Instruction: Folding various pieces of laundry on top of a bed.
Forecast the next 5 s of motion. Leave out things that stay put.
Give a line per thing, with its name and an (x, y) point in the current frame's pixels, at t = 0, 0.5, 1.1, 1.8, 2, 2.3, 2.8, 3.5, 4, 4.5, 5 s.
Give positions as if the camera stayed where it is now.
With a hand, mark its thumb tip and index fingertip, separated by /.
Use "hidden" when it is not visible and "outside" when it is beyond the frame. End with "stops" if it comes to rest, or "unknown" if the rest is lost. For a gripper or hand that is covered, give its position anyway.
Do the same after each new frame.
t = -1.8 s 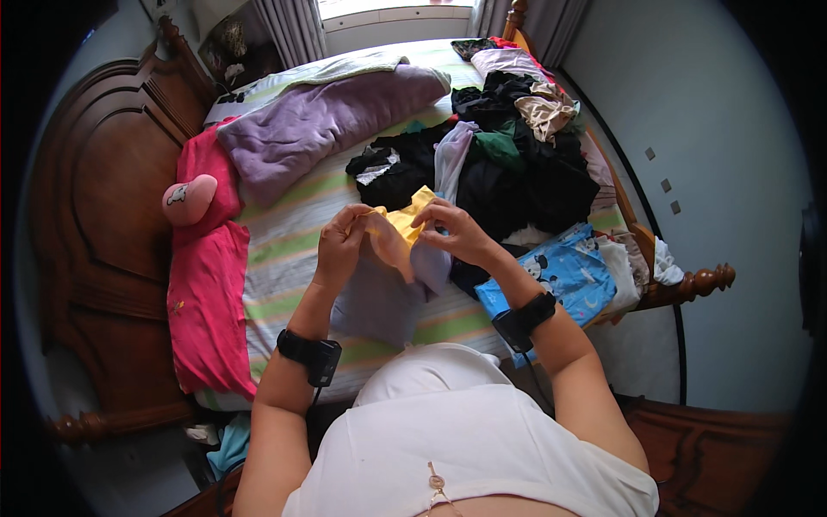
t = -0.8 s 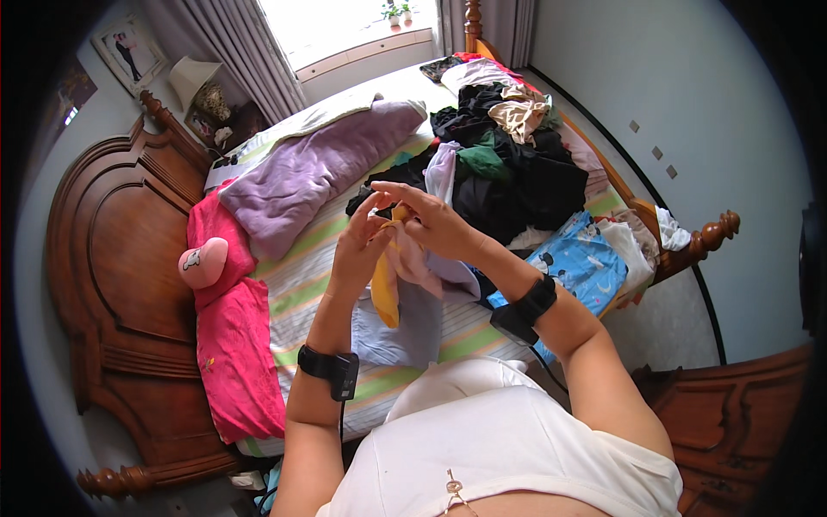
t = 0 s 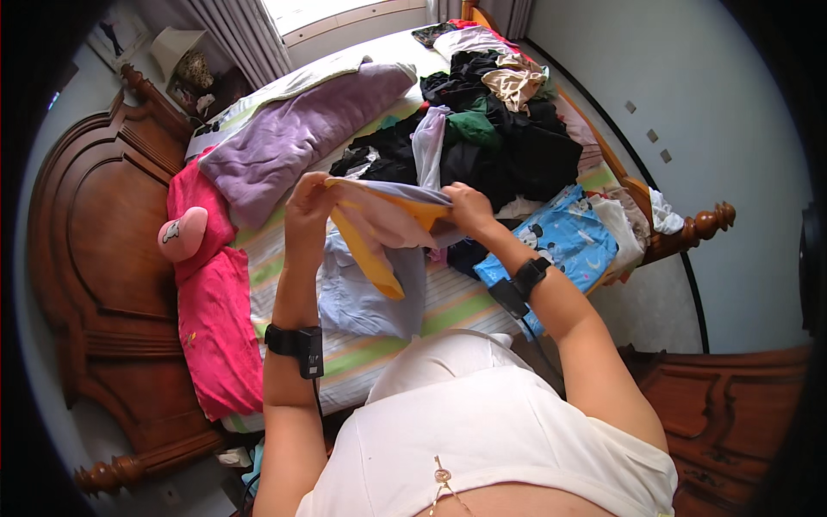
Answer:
pink patterned pillowcase with yellow trim: (385, 222) (380, 222) (349, 212) (365, 196) (349, 184) (338, 164) (381, 268) (392, 280) (373, 256) (382, 264) (384, 264)
left hand: (339, 192)/(335, 178) (296, 203)/(292, 193) (251, 181)/(249, 175) (257, 170)/(261, 167) (241, 158)/(245, 154) (212, 206)/(213, 192) (344, 336)/(347, 331) (347, 337)/(351, 331) (310, 258)/(307, 255) (350, 308)/(344, 306) (347, 306)/(345, 306)
right hand: (447, 204)/(442, 198) (481, 174)/(476, 169) (459, 180)/(456, 178) (453, 102)/(459, 97) (443, 99)/(451, 92) (455, 118)/(456, 104) (475, 294)/(471, 287) (479, 303)/(476, 296) (422, 207)/(423, 201) (431, 259)/(430, 251) (437, 255)/(444, 256)

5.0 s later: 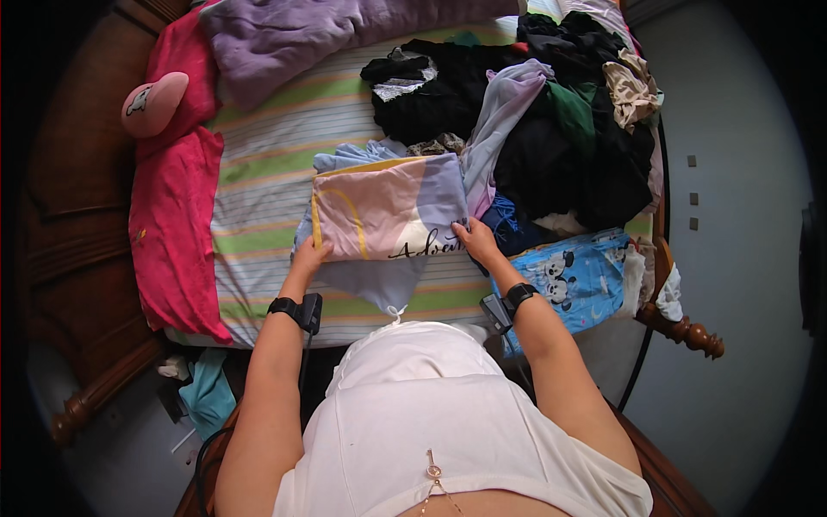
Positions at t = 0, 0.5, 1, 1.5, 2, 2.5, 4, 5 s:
pink patterned pillowcase with yellow trim: (389, 208) (390, 209) (386, 213) (392, 211) (394, 216) (418, 238) (576, 312) (571, 303)
left hand: (329, 242)/(326, 238) (324, 239)/(319, 239) (329, 250)/(318, 244) (320, 242)/(310, 241) (335, 242)/(341, 247) (324, 229)/(327, 224) (518, 295)/(515, 284) (514, 299)/(508, 290)
right hand: (455, 226)/(461, 228) (457, 234)/(461, 239) (452, 235)/(453, 231) (458, 234)/(458, 233) (456, 247)/(454, 237) (484, 250)/(481, 245) (594, 267)/(593, 253) (599, 269)/(601, 262)

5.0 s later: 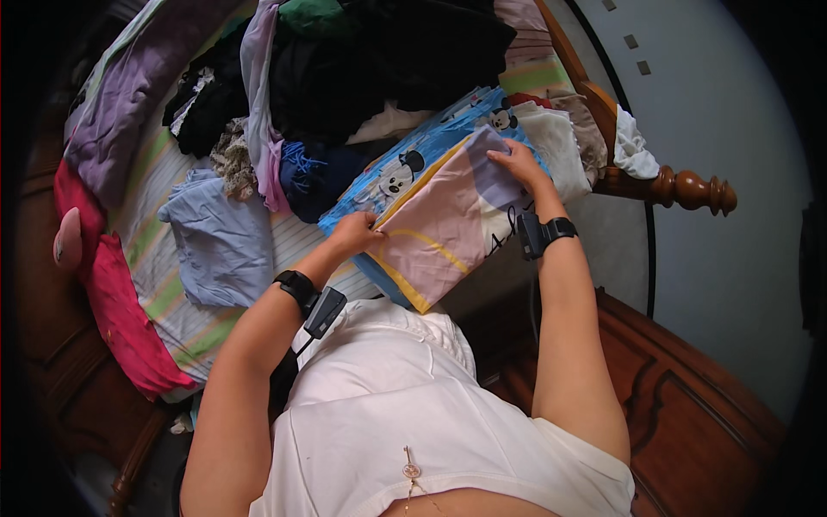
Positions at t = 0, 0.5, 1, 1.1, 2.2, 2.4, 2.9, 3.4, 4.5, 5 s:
pink patterned pillowcase with yellow trim: (446, 213) (443, 197) (439, 199) stops
light blue sheet: (220, 242) (220, 242) (220, 242) (220, 242) (202, 229) (206, 228) (251, 210) (237, 186) (207, 225) (207, 225)
left hand: (382, 240)/(377, 231) (376, 204)/(369, 195) (355, 201)/(353, 198) (324, 208)/(326, 208) (236, 283)/(222, 264) (252, 287)/(245, 264) (245, 258)/(255, 260) (185, 205)/(194, 196) (208, 281)/(212, 274) (218, 293)/(224, 287)
right hand: (490, 152)/(497, 142) (479, 140)/(481, 113) (480, 166)/(486, 141) (430, 209)/(419, 184) (229, 276)/(231, 251) (234, 252)/(246, 244) (243, 256)/(261, 224) (211, 190)/(223, 139) (275, 193)/(281, 179) (255, 193)/(274, 166)

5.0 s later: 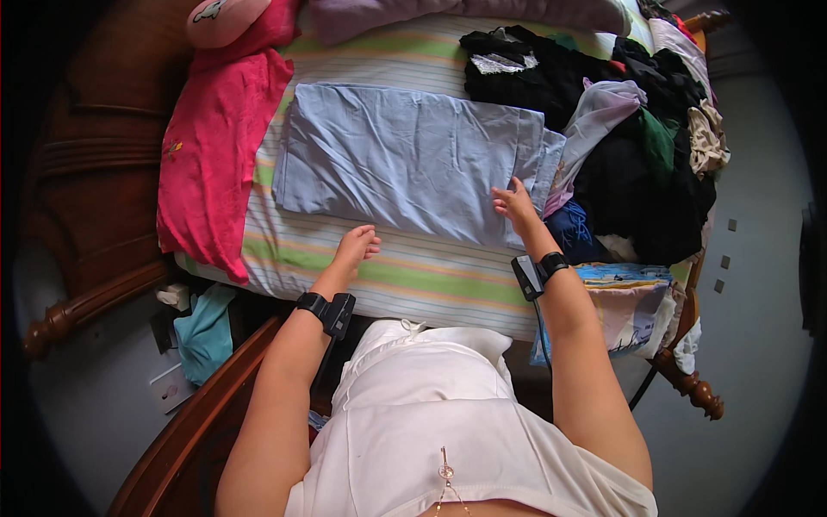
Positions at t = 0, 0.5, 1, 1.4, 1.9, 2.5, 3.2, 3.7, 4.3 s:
light blue sheet: (411, 162) (410, 181) (402, 193) (406, 191) (403, 200) (404, 192) (463, 162) (533, 189) (464, 188)
left hand: (374, 231)/(375, 227) (355, 183)/(362, 193) (356, 289)/(344, 296) (396, 233)/(387, 239) (407, 279)/(413, 257) (393, 247)/(410, 215) (384, 230)/(385, 224) (193, 92)/(190, 84) (341, 139)/(332, 115)
right hand: (493, 190)/(511, 180) (464, 299)/(462, 298) (514, 199)/(519, 172) (447, 291)/(430, 283) (483, 201)/(504, 179) (454, 210)/(458, 200) (722, 167)/(712, 158) (739, 302)/(736, 292) (628, 227)/(620, 222)

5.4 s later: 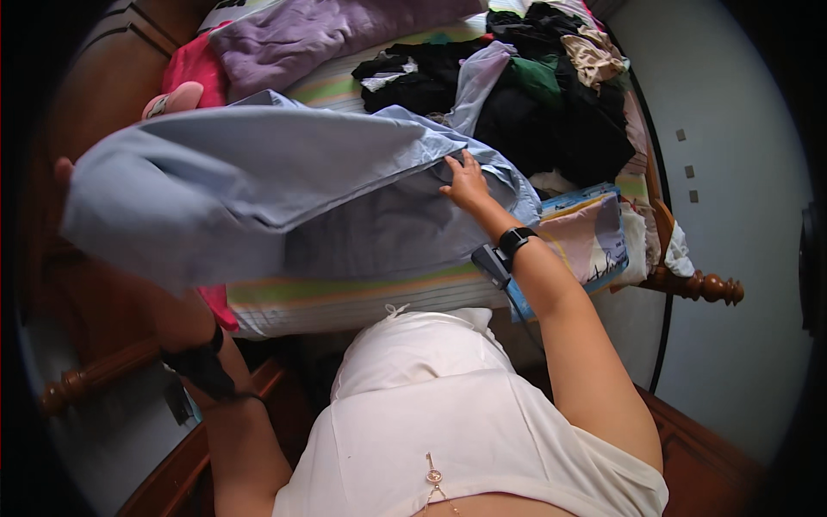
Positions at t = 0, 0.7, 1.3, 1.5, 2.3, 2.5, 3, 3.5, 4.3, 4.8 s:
light blue sheet: (310, 191) (329, 183) (350, 175) (357, 168) (376, 202) (375, 197) (351, 186) (343, 199) (298, 180) (313, 153)
left hand: (110, 187)/(132, 143) (120, 233)/(114, 225) (303, 158)/(296, 148) (400, 178)/(374, 137) (353, 146)/(364, 123) (269, 137)/(276, 107) (292, 126)/(294, 102) (254, 191)/(250, 162) (136, 119)/(141, 86) (113, 134)/(121, 110)
right hand: (440, 190)/(445, 156) (458, 181)/(458, 151) (439, 113)/(436, 111) (427, 90)/(421, 88) (437, 168)/(433, 158) (446, 166)/(442, 170) (352, 251)/(338, 219) (401, 171)/(398, 164) (353, 201)/(374, 158) (473, 79)/(469, 75)

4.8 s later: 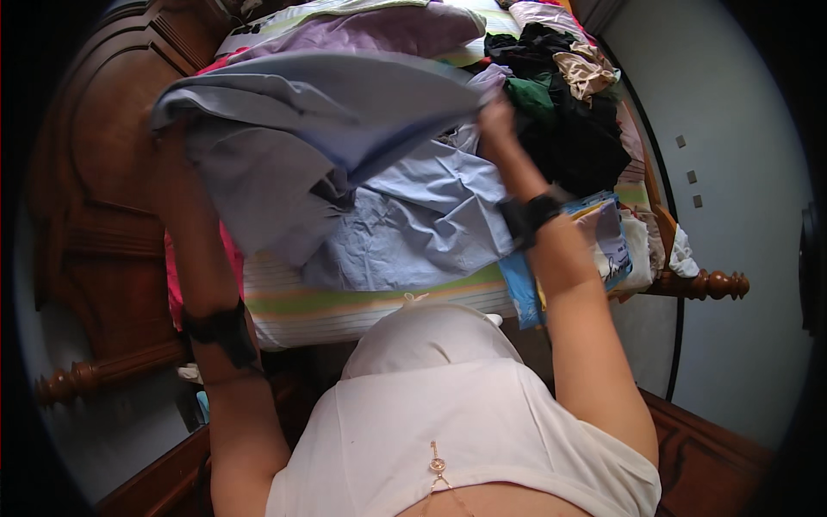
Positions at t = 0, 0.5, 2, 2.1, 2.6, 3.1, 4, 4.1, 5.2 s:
light blue sheet: (342, 162) (373, 147) (419, 183) (418, 182) (383, 185) (367, 160) (398, 184) (401, 186) (383, 175)
left hand: (179, 118)/(186, 101) (183, 131)/(187, 124) (376, 219)/(376, 215) (352, 203)/(353, 200) (245, 204)/(237, 189) (122, 240)/(126, 228) (179, 262)/(182, 271) (227, 228)/(222, 231) (254, 170)/(255, 149)
right hand: (481, 102)/(478, 100) (509, 100)/(514, 83) (461, 180)/(449, 167) (470, 170)/(458, 155) (433, 190)/(426, 181) (573, 43)/(569, 38) (558, 153)/(552, 149) (525, 169)/(517, 160) (401, 205)/(402, 191)

